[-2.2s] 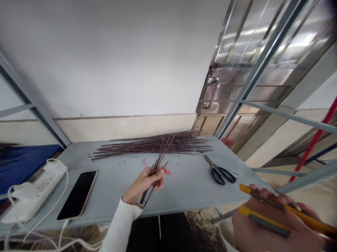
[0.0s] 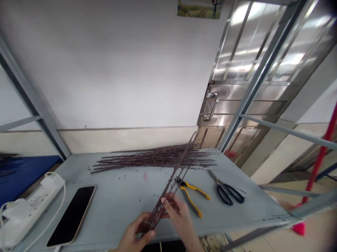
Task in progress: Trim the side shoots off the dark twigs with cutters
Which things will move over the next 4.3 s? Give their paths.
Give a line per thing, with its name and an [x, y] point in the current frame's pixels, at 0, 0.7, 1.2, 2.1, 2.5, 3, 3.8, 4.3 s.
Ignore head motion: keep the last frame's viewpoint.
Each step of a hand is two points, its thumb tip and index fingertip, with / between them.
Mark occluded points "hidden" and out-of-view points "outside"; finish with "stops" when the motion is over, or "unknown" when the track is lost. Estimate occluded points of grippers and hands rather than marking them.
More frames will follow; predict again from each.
small bunch of dark twigs: [170, 185] [165, 184] [166, 178] [167, 172] [175, 169] [178, 161] [167, 171] [164, 172]
left hand: [154, 229]/[158, 217] [148, 197]/[152, 197] [155, 202]/[160, 202] [154, 191]/[164, 193] [153, 198]/[160, 200] [158, 204]/[159, 196] [152, 211]/[154, 210] [147, 217]/[148, 215]

